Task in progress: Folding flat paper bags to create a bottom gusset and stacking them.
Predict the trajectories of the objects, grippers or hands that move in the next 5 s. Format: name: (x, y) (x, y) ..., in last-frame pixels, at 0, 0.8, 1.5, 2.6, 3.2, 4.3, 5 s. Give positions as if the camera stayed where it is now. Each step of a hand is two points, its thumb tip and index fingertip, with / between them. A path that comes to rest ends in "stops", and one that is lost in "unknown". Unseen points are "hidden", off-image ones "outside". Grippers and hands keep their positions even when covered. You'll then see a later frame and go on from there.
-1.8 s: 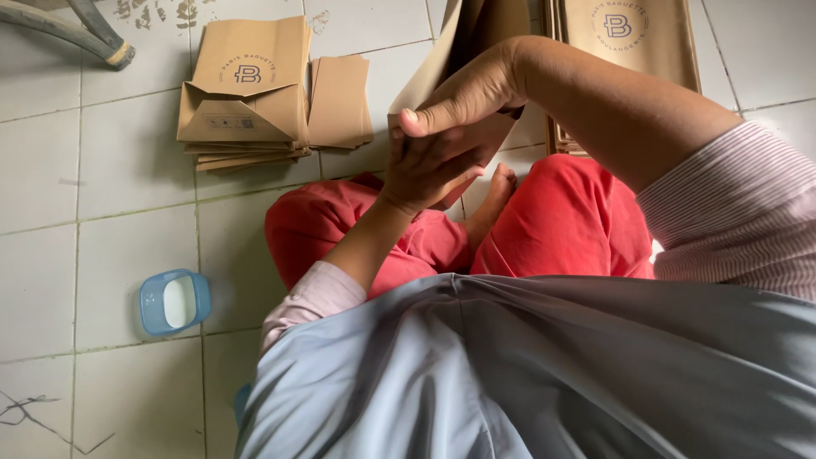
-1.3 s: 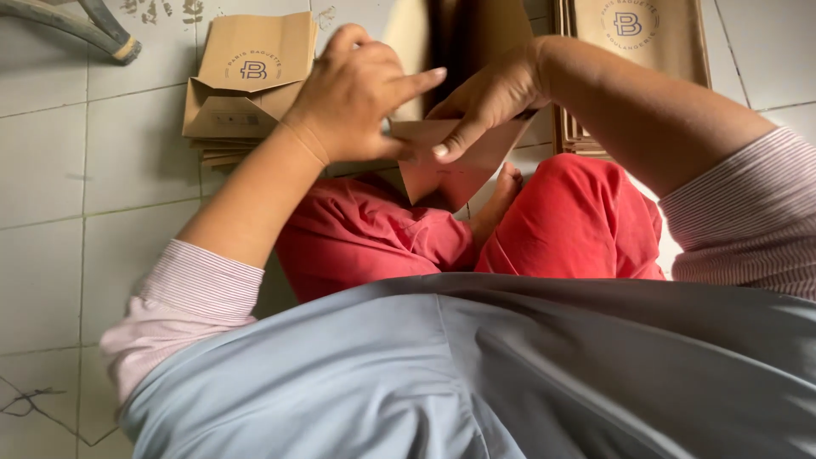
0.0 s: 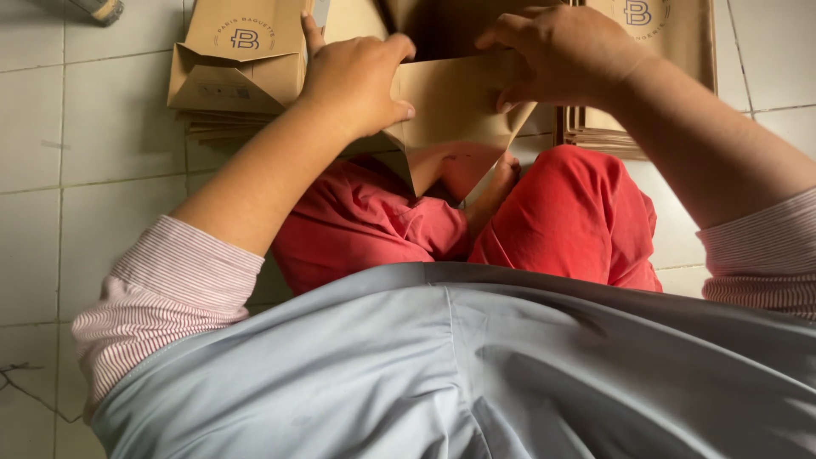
brown paper bag: (456, 83) (438, 84) (439, 85) (427, 77) (417, 68) (432, 64) (448, 64)
left hand: (412, 112)/(406, 57) (433, 148)/(421, 98) (433, 140)/(440, 126) (392, 121)/(410, 126) (431, 145)/(431, 107) (446, 153)/(447, 120) (439, 175)/(441, 140)
right hand: (508, 109)/(483, 41) (482, 130)/(474, 103) (469, 129)/(461, 117) (509, 56)/(506, 13) (471, 100)/(461, 73) (479, 85)/(471, 61) (486, 124)/(496, 104)

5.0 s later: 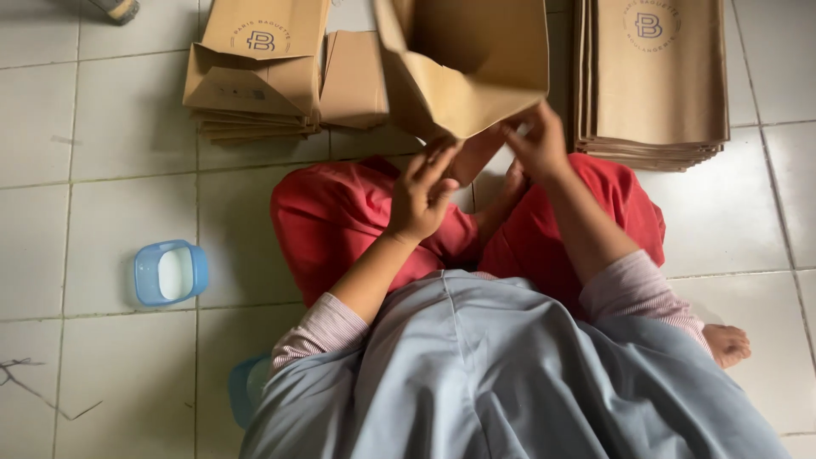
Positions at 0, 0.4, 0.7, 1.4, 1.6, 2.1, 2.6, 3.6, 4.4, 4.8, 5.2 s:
brown paper bag: (463, 70) (436, 82) (447, 72) (438, 71) (435, 70) (426, 64) (432, 59) (441, 65) (473, 73) (395, 70) (417, 70)
left hand: (452, 178)/(455, 144) (449, 118)/(457, 93) (436, 118)/(445, 85) (442, 122)/(439, 110) (442, 122)/(437, 110) (440, 119)/(427, 117) (461, 105)/(448, 125) (466, 105)/(461, 130) (476, 183)/(483, 164) (423, 95)/(409, 25) (392, 121)/(405, 46)
right hand: (497, 130)/(507, 111) (498, 109)/(495, 94) (553, 99)/(557, 58) (477, 140)/(482, 109) (476, 136)/(480, 111) (486, 130)/(478, 123) (460, 124)/(464, 111) (498, 129)/(498, 118) (519, 14)/outside (495, 55)/outside (463, 120)/(452, 80)

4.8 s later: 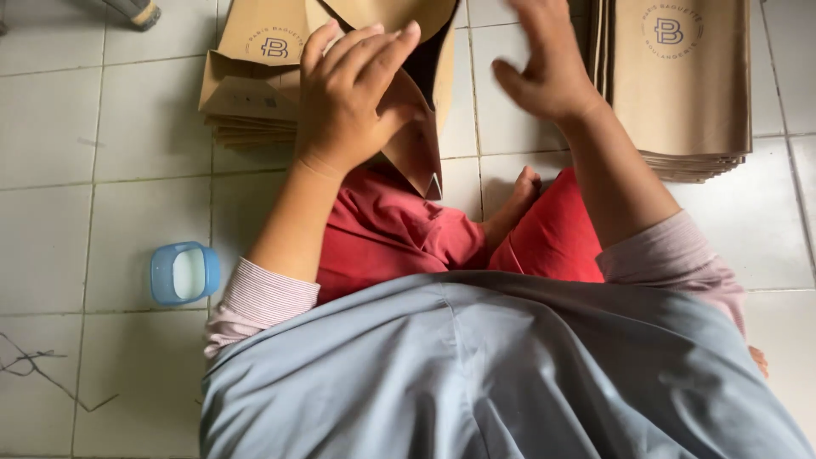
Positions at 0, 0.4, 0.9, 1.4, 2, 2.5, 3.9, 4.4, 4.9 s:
brown paper bag: (402, 79) (424, 79) (427, 88) (467, 84) (475, 82) (487, 85) (483, 71) (483, 84) (485, 82)
left hand: (431, 104)/(416, 35) (398, 130)/(413, 54) (384, 164)/(417, 140) (423, 148)/(434, 154) (442, 127)/(453, 129) (453, 146)/(502, 156) (472, 127)/(471, 94) (467, 147)/(459, 96) (438, 86)/(425, 18)
right hand: (505, 63)/outside (471, 129)/(460, 89) (517, 92)/(512, 81) (558, 81)/(549, 55) (542, 127)/(544, 55) (541, 122)/(566, 68) (511, 138)/(500, 109) (518, 131)/(504, 114) (496, 125)/(480, 114)

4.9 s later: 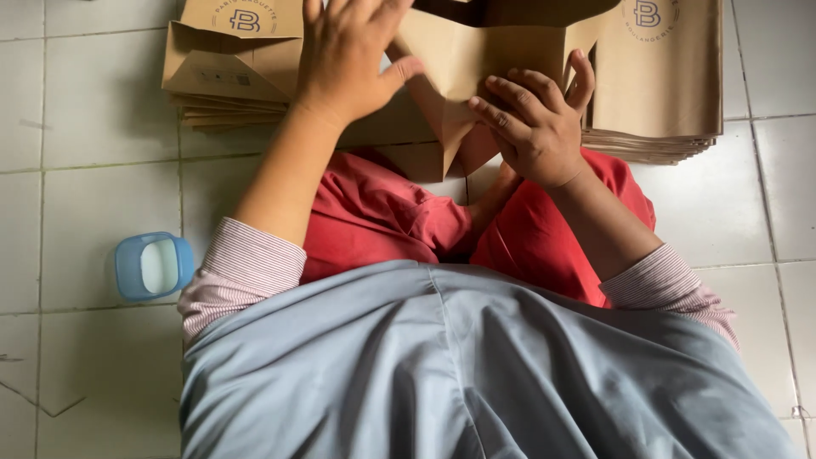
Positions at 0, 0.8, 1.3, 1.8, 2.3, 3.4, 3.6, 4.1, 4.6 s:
left hand: (425, 71)/outside (461, 120)/(464, 77) (462, 120)/(475, 55) (465, 112)/(468, 67) (458, 113)/(460, 73) (451, 108)/(446, 80) (449, 112)/(446, 82) (453, 112)/(445, 83) (457, 111)/(452, 86)
right hand: (485, 111)/(469, 100) (482, 111)/(476, 94) (476, 105)/(474, 94) (532, 99)/(534, 74) (525, 96)/(527, 71) (513, 92)/(508, 80) (513, 94)/(509, 81) (518, 96)/(512, 87) (521, 98)/(514, 87)

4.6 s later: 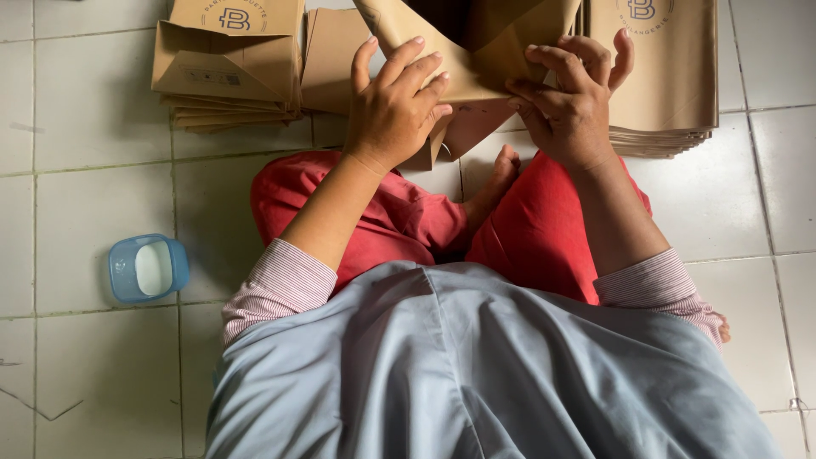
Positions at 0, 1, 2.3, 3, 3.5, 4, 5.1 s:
brown paper bag: (467, 57) (471, 57) (436, 41) (427, 43) (429, 42) (431, 41) (436, 45)
left hand: (449, 107)/(443, 82) (459, 98)/(453, 95) (373, 73)/(387, 85) (413, 117)/(412, 104) (424, 112)/(421, 97) (429, 112)/(423, 100) (432, 111)/(432, 91)
right hand: (513, 93)/(505, 82) (489, 96)/(490, 97) (501, 60)/(493, 22) (506, 61)/(510, 27) (446, 86)/(432, 93) (439, 84)/(445, 92) (485, 74)/(491, 42)

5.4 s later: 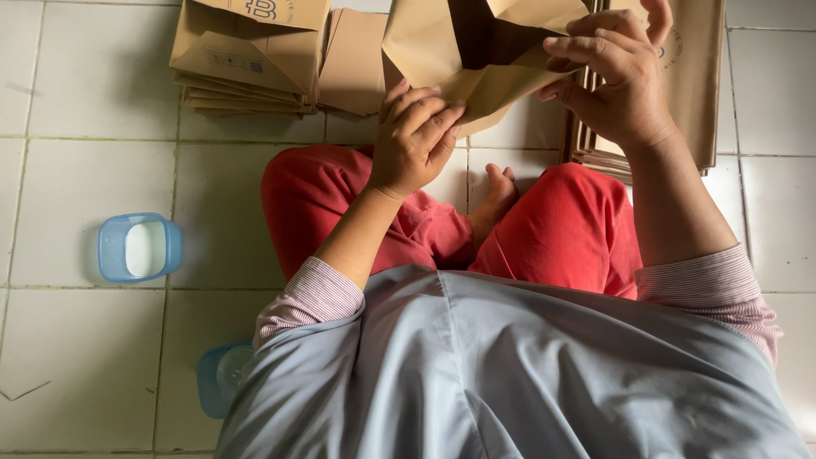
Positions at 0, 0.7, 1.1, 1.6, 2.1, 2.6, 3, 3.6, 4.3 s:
brown paper bag: (474, 57) (482, 64) (485, 66) (486, 64) (489, 68) (495, 66) (497, 69) (490, 73) (503, 61)
left hand: (454, 124)/(463, 107) (454, 125)/(468, 112) (456, 122)/(474, 108) (468, 119)/(473, 120) (459, 127)/(468, 123) (463, 129)/(469, 127) (467, 125)/(468, 126) (447, 122)/(462, 107) (483, 136)/(473, 101)
right hand: (536, 81)/(548, 47) (514, 90)/(506, 83) (518, 77)/(519, 82) (478, 92)/(487, 93) (514, 75)/(525, 85) (523, 80)/(538, 72) (541, 110)/(538, 75) (536, 88)/(534, 81) (491, 123)/(478, 125)

